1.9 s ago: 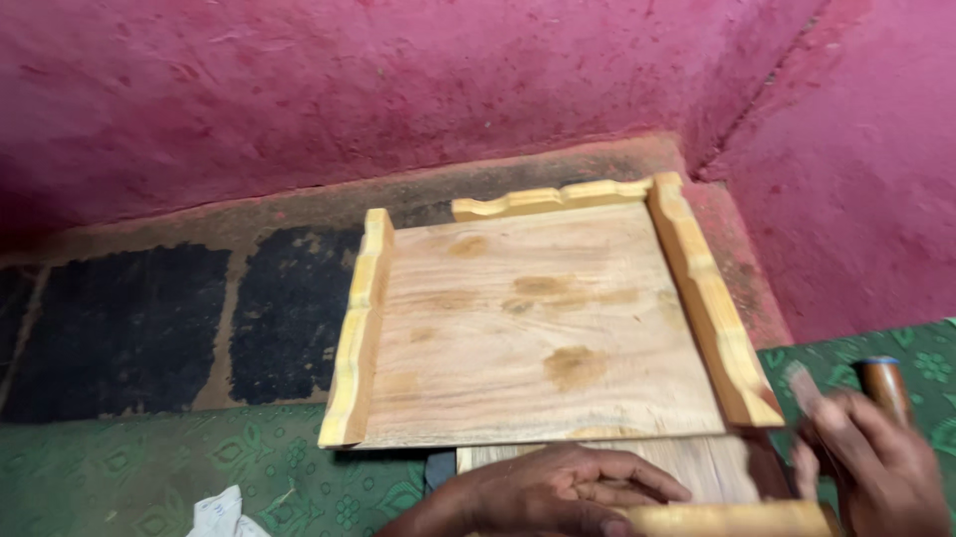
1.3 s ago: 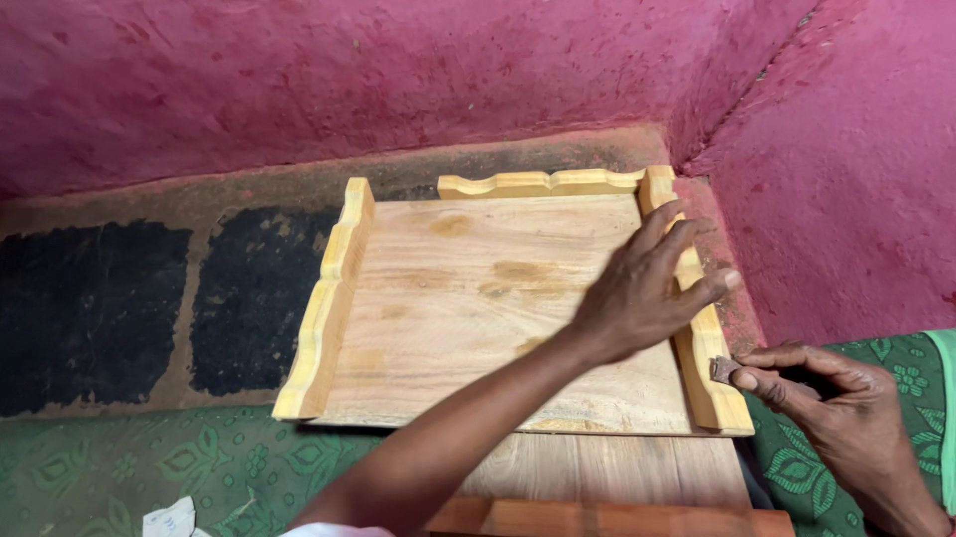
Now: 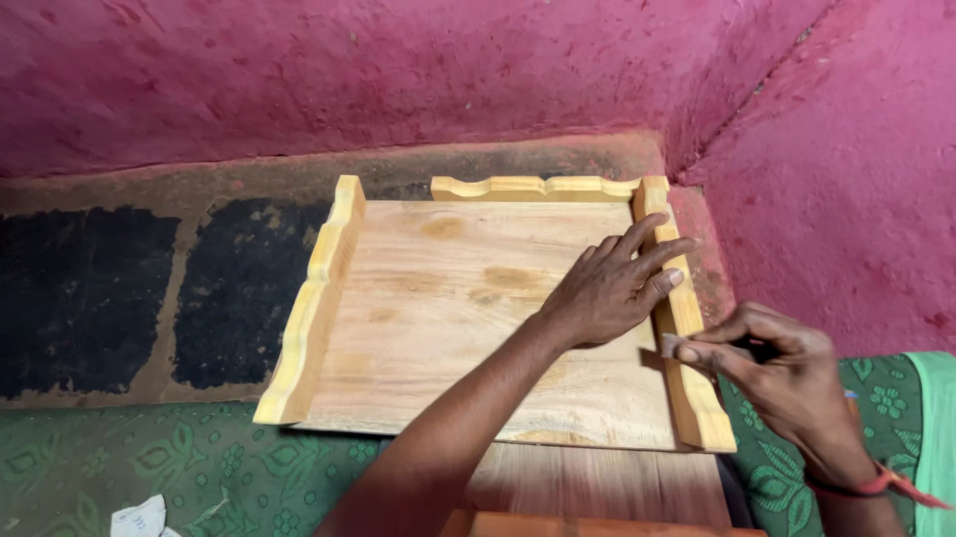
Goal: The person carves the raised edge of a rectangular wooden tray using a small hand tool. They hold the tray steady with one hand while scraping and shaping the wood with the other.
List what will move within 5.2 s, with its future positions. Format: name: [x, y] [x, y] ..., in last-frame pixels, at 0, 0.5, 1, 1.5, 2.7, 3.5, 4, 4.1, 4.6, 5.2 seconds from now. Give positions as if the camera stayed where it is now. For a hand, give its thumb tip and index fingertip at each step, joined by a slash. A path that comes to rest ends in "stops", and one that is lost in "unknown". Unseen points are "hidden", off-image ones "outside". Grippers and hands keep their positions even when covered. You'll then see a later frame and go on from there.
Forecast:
folded strip of sandpaper: [672, 346] [703, 366] [680, 352] [669, 387] [698, 359] [691, 345] [674, 307] [670, 287] [689, 298] [705, 297]
long scalloped wooden rail: [680, 309] [681, 312] [681, 310] [681, 315] [685, 316] [674, 326] [661, 334] stops
left hand: [678, 284]/[688, 245] [679, 280]/[689, 243] [675, 331]/[695, 276] [679, 314]/[700, 280] [676, 359]/[689, 247] [677, 362]/[687, 253] [685, 366]/[680, 253] [684, 366]/[678, 255] [687, 290]/[681, 235] [683, 289]/[680, 230]
right hand: [710, 361]/[712, 356] [713, 358]/[727, 358] [710, 361]/[718, 363] [686, 382]/[705, 384] [723, 344]/[729, 346] [708, 334]/[714, 348] [697, 325]/[703, 347] [695, 294]/[697, 308] [719, 314]/[705, 299] [723, 327]/[707, 293]

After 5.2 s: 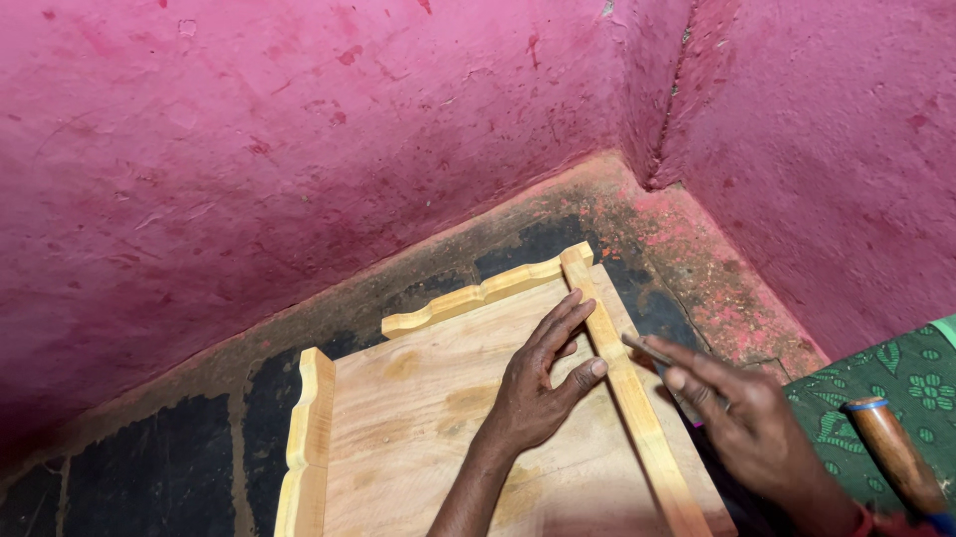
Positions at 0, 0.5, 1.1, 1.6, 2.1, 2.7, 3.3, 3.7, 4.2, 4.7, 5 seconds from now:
folded strip of sandpaper: [645, 349] [671, 336] [657, 377] [689, 334] [656, 363] [648, 353] [643, 342] [638, 349] [669, 345] [645, 340] [650, 343]
left hand: [606, 364]/[591, 300] [624, 399]/[602, 318] [622, 433]/[613, 367] [632, 451]/[634, 374] [622, 430]/[603, 321] [616, 401]/[612, 329] [621, 406]/[618, 330] stops
right hand: [669, 379]/[648, 342] [704, 354]/[679, 336] [690, 400]/[662, 369] [720, 353]/[703, 321] [689, 386]/[669, 356] [674, 381]/[657, 353] [682, 383]/[670, 352] [671, 384]/[656, 356] [690, 373]/[676, 344] [683, 380]/[667, 356] [688, 377]/[672, 357]

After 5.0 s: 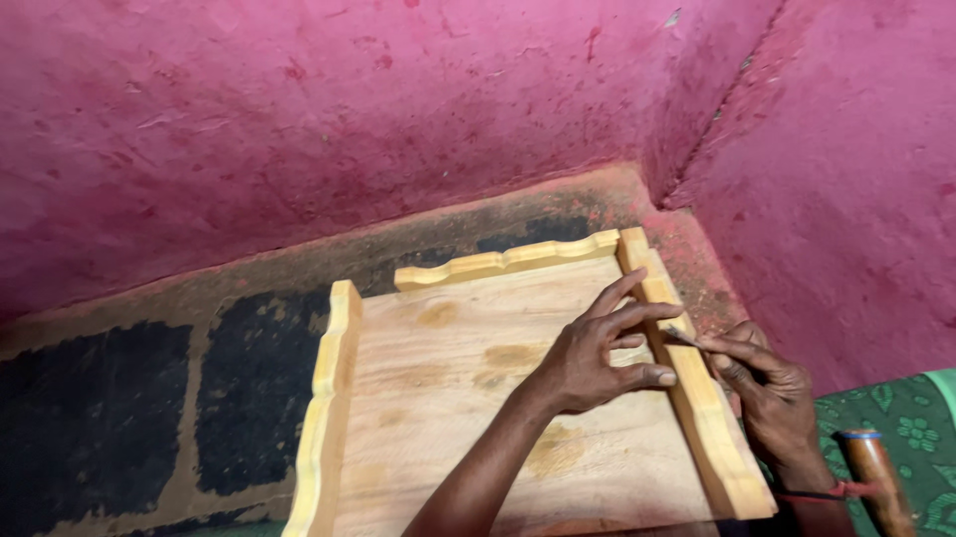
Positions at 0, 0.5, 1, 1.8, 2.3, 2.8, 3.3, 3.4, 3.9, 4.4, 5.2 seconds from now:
folded strip of sandpaper: [681, 337] [688, 343] [685, 341] [689, 337] [695, 342] [710, 356] [694, 340] [708, 358] [696, 334] [708, 357] [684, 336]
right hand: [713, 374]/[702, 353] [716, 358]/[707, 339] [716, 356]/[706, 344] [718, 351]/[709, 341] [729, 361]/[720, 339] [730, 370]/[722, 349] [727, 374]/[718, 356] [728, 372]/[719, 351] [726, 368]/[716, 349] [728, 360]/[718, 347] [720, 366]/[709, 348]

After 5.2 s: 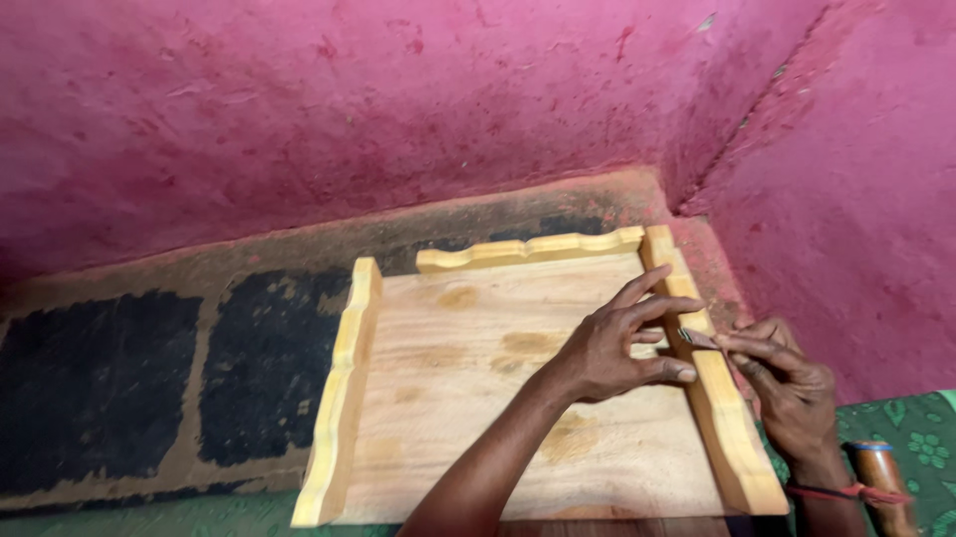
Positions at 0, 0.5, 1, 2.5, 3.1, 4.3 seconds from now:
folded strip of sandpaper: [699, 340] [715, 347] [714, 322] [694, 283] [690, 282] [734, 287]
left hand: [694, 382]/[696, 307] [696, 382]/[700, 306] [698, 387]/[698, 308] [669, 376]/[714, 328] [667, 375]/[708, 329] [672, 348]/[674, 280]
right hand: [735, 371]/[724, 353] [743, 363]/[736, 340] [739, 330]/[729, 324] [725, 296]/[718, 280] [721, 295]/[713, 280] [757, 296]/[756, 287]

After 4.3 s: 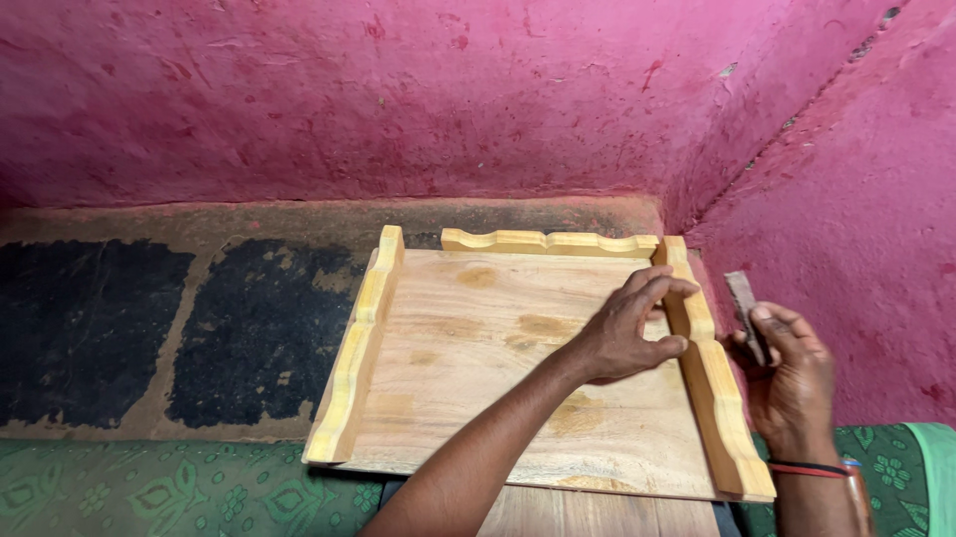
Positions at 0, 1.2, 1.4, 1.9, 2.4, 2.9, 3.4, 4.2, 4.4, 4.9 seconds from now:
folded strip of sandpaper: [744, 304] [686, 298] [705, 318] [673, 276] [669, 278] [676, 305] [670, 307] [665, 292] [653, 279] [658, 298]
long scalloped wooden rail: [710, 358] [713, 361] [717, 356] [711, 352] [705, 346] [701, 342] [701, 338] [701, 336] [699, 342] [693, 344]
left hand: [684, 348]/[693, 287] [703, 341]/[675, 280] [708, 340]/[673, 279] [708, 341]/[653, 265] [703, 335]/[640, 255] [701, 335]/[636, 253] [699, 333]/[634, 251] [699, 338]/[636, 257] stops
right hand: [764, 314]/[763, 307] [711, 306]/[717, 315] [716, 310]/[721, 312] [694, 286]/[698, 296] [694, 289]/[708, 307] [690, 293]/[703, 303] [690, 296]/[701, 292] [692, 279]/[692, 293] [687, 289]/[689, 298] [680, 290]/[690, 298]

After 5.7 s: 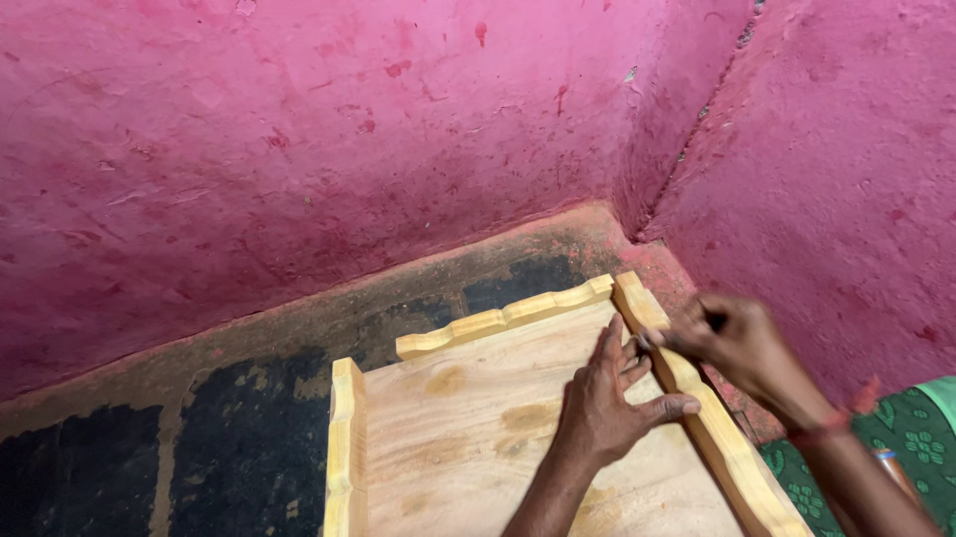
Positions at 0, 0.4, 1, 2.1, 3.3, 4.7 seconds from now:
folded strip of sandpaper: [645, 339] [643, 331] [675, 354] [649, 322] [659, 312] [692, 350]
long scalloped wooden rail: [699, 403] [702, 404] [710, 394] [704, 402] [719, 396] [718, 388]
left hand: [700, 404]/[609, 313] [701, 404]/[610, 312] [707, 400]/[618, 309] [690, 376]/[628, 316] [698, 370]/[644, 310] [704, 368]/[650, 308]
right hand: [672, 336]/[685, 341] [663, 330]/[690, 337] [680, 338]/[711, 349] [670, 325]/[696, 339] [675, 311]/[693, 330] [697, 334]/[718, 344]

